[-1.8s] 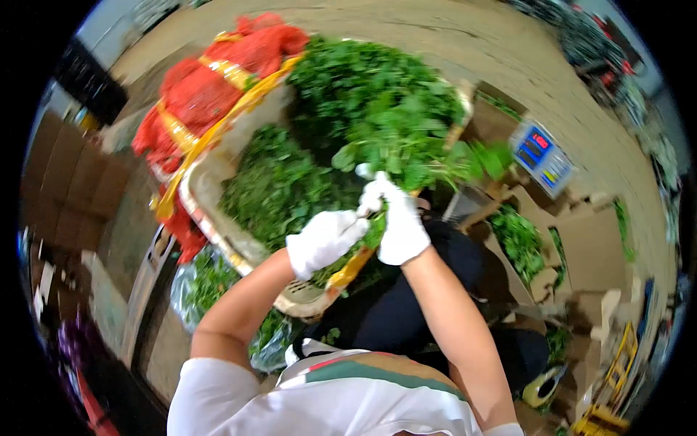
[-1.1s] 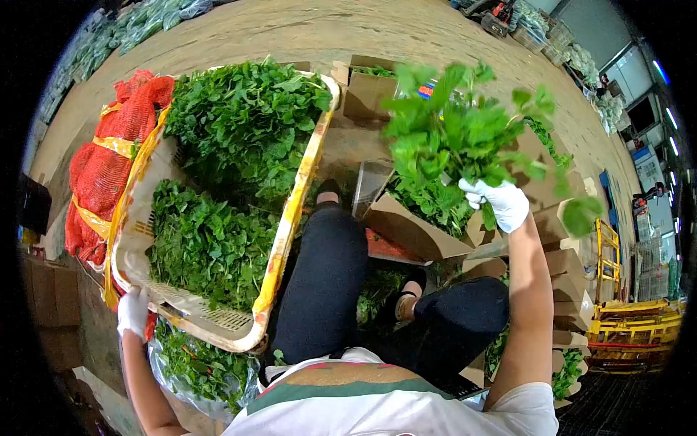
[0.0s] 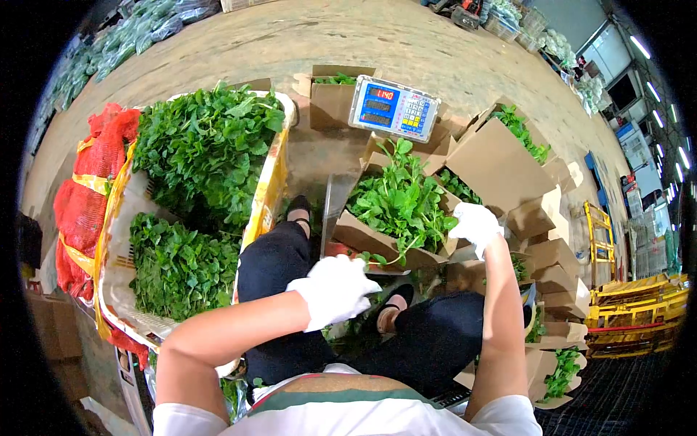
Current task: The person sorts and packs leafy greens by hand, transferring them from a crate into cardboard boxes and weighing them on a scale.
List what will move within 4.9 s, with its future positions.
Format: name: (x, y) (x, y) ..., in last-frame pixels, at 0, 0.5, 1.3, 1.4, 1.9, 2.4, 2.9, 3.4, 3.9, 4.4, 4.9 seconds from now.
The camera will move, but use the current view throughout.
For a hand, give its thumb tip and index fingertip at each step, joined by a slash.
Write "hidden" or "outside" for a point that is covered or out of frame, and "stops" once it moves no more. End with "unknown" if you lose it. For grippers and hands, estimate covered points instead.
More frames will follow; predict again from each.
open cardboard box: (397, 213) (397, 213) (397, 213) (397, 213) (397, 213) (397, 213) (400, 212) (397, 220) (402, 223) (525, 232) (599, 242)
bunch of leafy greens: (401, 199) (405, 197) (396, 216) (396, 216) (396, 217) (405, 207) (402, 206) (404, 211) (411, 214) (540, 229) (608, 230)
left hand: (364, 302)/(373, 291) (389, 235)/(381, 230) (391, 213)/(394, 190) (379, 225)/(381, 187) (381, 226)/(383, 186) (381, 172)/(376, 153) (352, 203)/(343, 206) (348, 199)/(343, 198) (358, 203)/(344, 201) (496, 223)/(478, 225) (584, 216)/(579, 218)
right hand: (453, 235)/(458, 214) (445, 245)/(455, 195) (396, 242)/(391, 207) (396, 240)/(392, 201) (410, 224)/(412, 204) (467, 203)/(464, 207) (441, 245)/(444, 247) (440, 269)/(444, 263) (444, 254)/(447, 257) (580, 266)/(582, 265) (627, 275)/(630, 270)

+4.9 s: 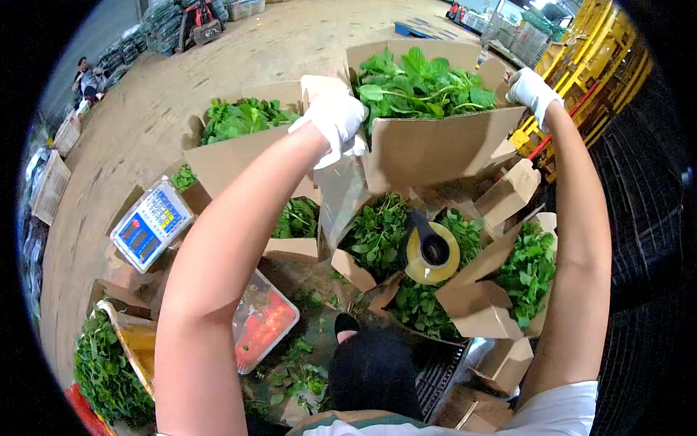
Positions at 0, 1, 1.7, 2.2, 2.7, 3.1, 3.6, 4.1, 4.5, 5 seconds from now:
open cardboard box: (430, 109) (354, 177) stops
open cardboard box: hidden (431, 147) (423, 147) outside (141, 300) (208, 302) (238, 289) stops
bunch of leafy greens: (423, 87) (355, 176) (355, 176) (355, 176) (355, 176) hidden hidden hidden hidden hidden
left hand: (365, 116)/(364, 123) (336, 205)/(329, 204) (300, 226)/(306, 223) (124, 376)/(130, 365) (110, 434)/(113, 425) outside outside outside outside outside
right hand: (512, 97)/(512, 88) (422, 152)/(422, 155) (442, 139)/(447, 141) (523, 12)/(517, 2) (172, 309)/(146, 309) (223, 271)/(205, 277) (230, 243)/(225, 244) (239, 321)/(225, 316) (202, 344)/(196, 339) (201, 349)/(194, 347)

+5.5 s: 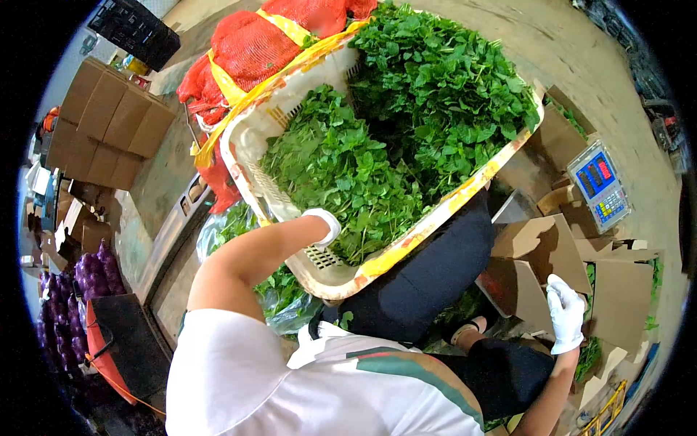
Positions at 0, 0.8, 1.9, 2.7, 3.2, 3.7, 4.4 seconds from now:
small sprig of greens: hidden hidden (425, 156) (429, 181) (390, 214) hidden hidden
bunch of leafy greens: hidden hidden hidden hidden (303, 136) (320, 132) (328, 121)
left hand: (319, 246)/(320, 238) (442, 190)/(432, 191) (394, 195)/(393, 204) (425, 170)/(438, 169) (396, 167)/(401, 174) (325, 166)/(315, 153) (305, 150)/(300, 144)
right hand: (553, 294)/(554, 283) (557, 304)/(558, 295) (464, 272)/(453, 241) (417, 195)/(416, 187) (403, 214)/(420, 183) (424, 220)/(428, 202) (408, 203)/(406, 193)

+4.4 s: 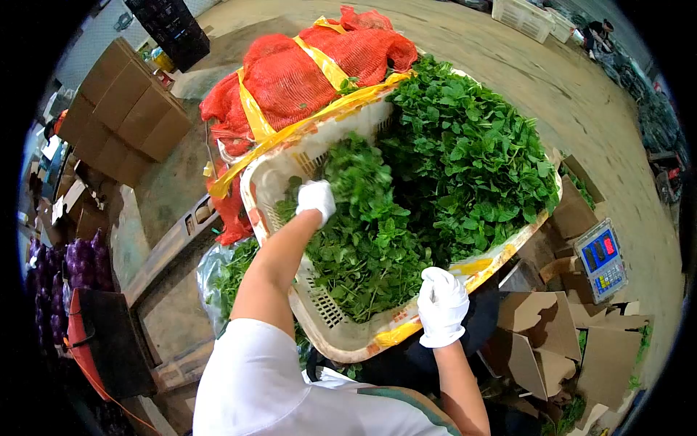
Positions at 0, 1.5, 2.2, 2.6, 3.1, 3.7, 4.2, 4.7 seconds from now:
bunch of leafy greens: (355, 178) (308, 166) (363, 239) (508, 232) (642, 336) (536, 328) (521, 339) (537, 346)
bunch of leafy greens: hidden hidden hidden hidden hidden (357, 217) (357, 217) (360, 201)
left hand: (327, 203)/(323, 195) (277, 161)/(285, 154) (350, 256)/(360, 241) (442, 331)/(464, 262) (508, 315)/(524, 258) (389, 251)/(392, 227) (328, 225)/(327, 206) (340, 222)/(325, 176)
right hand: (429, 283)/(429, 273) (422, 289)/(424, 290) (393, 271)/(366, 259) (454, 279)/(447, 254) (616, 376)/(620, 348) (536, 342)/(537, 333) (507, 351)/(512, 338) (558, 365)/(568, 349)

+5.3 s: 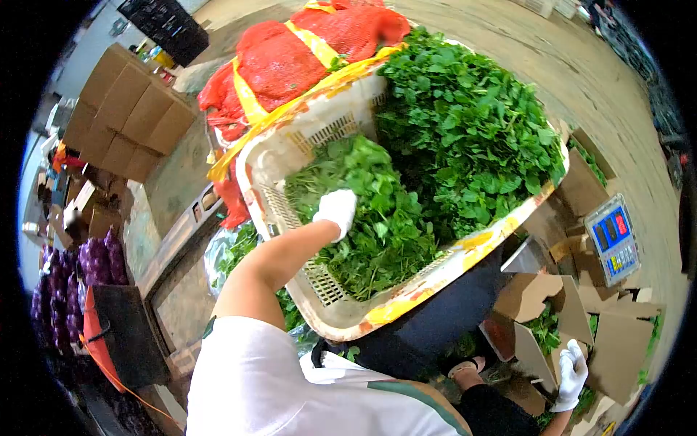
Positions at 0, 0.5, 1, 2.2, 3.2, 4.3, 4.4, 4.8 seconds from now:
bunch of leafy greens: (365, 180) (362, 188) (387, 228) (311, 185) (496, 202) (530, 314) (538, 314) (554, 329)
left hand: (344, 205)/(345, 205) (320, 182)/(321, 154) (357, 261)/(354, 223) (287, 189)/(302, 183) (455, 335)/(485, 309) (518, 325)/(526, 314) (523, 328)/(529, 321) (383, 207)/(381, 197)
right hand: (566, 360)/(574, 343) (562, 362)/(571, 342) (563, 354)/(572, 334) (397, 264)/(353, 267) (499, 268)/(472, 241) (541, 313)/(540, 317) (543, 330)/(545, 327) (585, 347)/(602, 327)

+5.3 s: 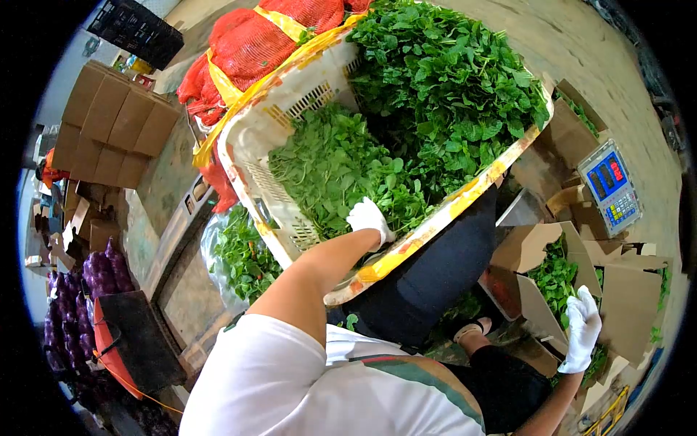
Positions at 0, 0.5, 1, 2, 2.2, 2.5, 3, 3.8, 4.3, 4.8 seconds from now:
bunch of leafy greens: (387, 196) (361, 173) (381, 191) (355, 161) (374, 181) (382, 185) (346, 159) (286, 187) (582, 200) (568, 268)
left hand: (391, 234)/(361, 204) (339, 193)/(338, 181) (364, 218)/(351, 186) (326, 181)/(321, 164) (351, 205)/(344, 175) (371, 229)/(352, 186) (331, 182)/(332, 166) (280, 184)/(291, 167) (545, 273)/(561, 242) (520, 295)/(524, 277)
right hand: (573, 308)/(583, 290) (576, 310)/(586, 292) (573, 306)/(581, 288) (574, 316)/(583, 298) (574, 314)/(583, 294) (570, 311)/(579, 292) (572, 315)/(581, 295) (385, 169)/(333, 167) (569, 279)/(585, 206) (569, 308)/(581, 280)

